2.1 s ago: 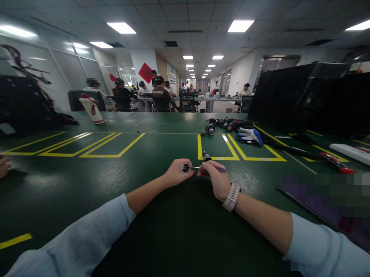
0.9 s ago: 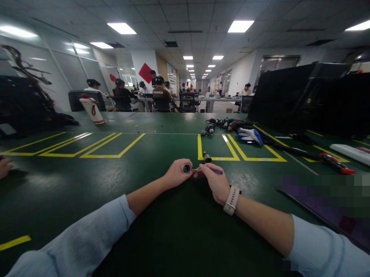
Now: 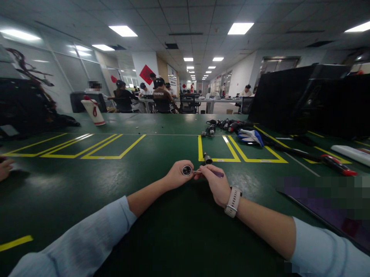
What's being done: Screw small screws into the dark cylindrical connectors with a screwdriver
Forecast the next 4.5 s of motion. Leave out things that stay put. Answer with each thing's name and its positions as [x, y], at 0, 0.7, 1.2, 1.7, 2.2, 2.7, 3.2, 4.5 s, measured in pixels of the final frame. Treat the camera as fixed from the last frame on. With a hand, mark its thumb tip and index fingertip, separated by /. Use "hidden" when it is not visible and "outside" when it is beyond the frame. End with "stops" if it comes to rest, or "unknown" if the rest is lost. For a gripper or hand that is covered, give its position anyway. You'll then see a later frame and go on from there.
dark cylindrical connector: [187, 170] [188, 173] [187, 175] hidden hidden hidden hidden [177, 183]
left hand: [196, 174]/[191, 174] [196, 177]/[193, 177] [196, 177]/[193, 180] [193, 196]/[189, 198] [197, 205]/[190, 197] [194, 194]/[188, 191] [184, 179]/[180, 186] [176, 188]/[182, 184]
right hand: [200, 166]/[195, 174] [201, 167]/[199, 172] [209, 165]/[209, 169] [211, 165]/[211, 169] [211, 164]/[211, 168] [212, 162]/[211, 167] [206, 161]/[200, 167] [191, 173]/[191, 185]

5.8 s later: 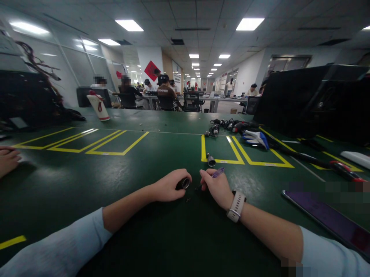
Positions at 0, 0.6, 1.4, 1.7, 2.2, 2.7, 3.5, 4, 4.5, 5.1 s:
dark cylindrical connector: [184, 183] [184, 175] [188, 173] [186, 175] [186, 174] [186, 173] [186, 175] [186, 175] [185, 179] [185, 181]
small purple-handled screwdriver: [210, 178] [213, 177] [208, 182] [204, 184] [206, 181] [205, 183] [204, 188] [203, 188] [205, 191] [207, 192]
left hand: [185, 192]/[191, 184] [186, 181]/[191, 169] [189, 179]/[190, 166] [187, 176]/[190, 168] [187, 175]/[188, 167] [188, 175]/[189, 167] [188, 176]/[188, 168] [188, 176]/[188, 169] [188, 179]/[188, 173] [188, 181]/[188, 174]
right hand: [200, 170]/[202, 183] [202, 167]/[198, 178] [195, 180]/[191, 177] [192, 183]/[188, 178] [196, 178]/[192, 178] [196, 182]/[192, 180] [197, 185]/[191, 186] [196, 185]/[191, 186] [198, 186]/[192, 188] [198, 188]/[192, 191]

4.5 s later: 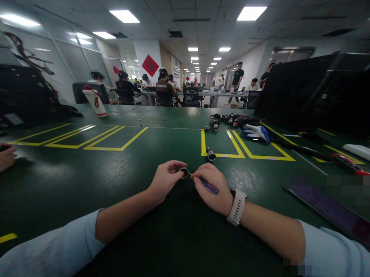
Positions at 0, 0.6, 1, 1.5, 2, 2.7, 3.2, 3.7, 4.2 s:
small purple-handled screwdriver: [204, 183] [207, 185] [208, 186] [206, 191] [207, 192] [206, 192] [213, 182] stops
right hand: [196, 179]/[190, 181] [196, 181]/[191, 184] [199, 182]/[192, 185] [196, 186]/[191, 188] [196, 188]/[191, 191] [196, 188]/[190, 191] [207, 179]/[208, 185] [204, 181]/[204, 189] [205, 181]/[205, 189]

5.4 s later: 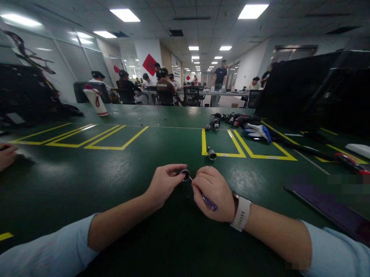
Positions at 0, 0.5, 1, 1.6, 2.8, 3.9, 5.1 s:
dark cylindrical connector: [185, 175] [184, 175] [184, 176] [183, 174] [184, 175] [183, 173] [182, 167]
small purple-handled screwdriver: [203, 195] [202, 202] [201, 201] [209, 183] [207, 185] [204, 191] [208, 170]
right hand: [195, 189]/[191, 191] [192, 196]/[191, 197] [193, 195]/[190, 197] [201, 181]/[201, 188] [198, 180]/[194, 186] [196, 187]/[192, 191] [203, 165]/[200, 169]

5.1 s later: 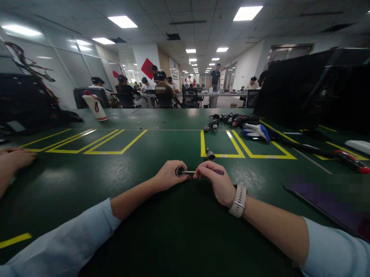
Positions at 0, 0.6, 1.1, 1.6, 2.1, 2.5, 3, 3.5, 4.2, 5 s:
dark cylindrical connector: [180, 171] [183, 179] [185, 180] [182, 178] [182, 179] [182, 178] [181, 178] [180, 177] [178, 172] [180, 173]
small purple-handled screwdriver: [205, 172] [207, 175] [204, 183] [207, 177] [205, 175] [205, 178] [204, 178] [204, 175] [203, 179] [203, 181]
right hand: [200, 168]/[197, 173] [197, 173]/[196, 180] [194, 180]/[192, 185] [199, 173]/[196, 178] [199, 172]/[198, 176] [196, 175]/[194, 180] [196, 174]/[193, 178] [199, 173]/[197, 175] [193, 176]/[189, 180] [194, 177]/[191, 184]

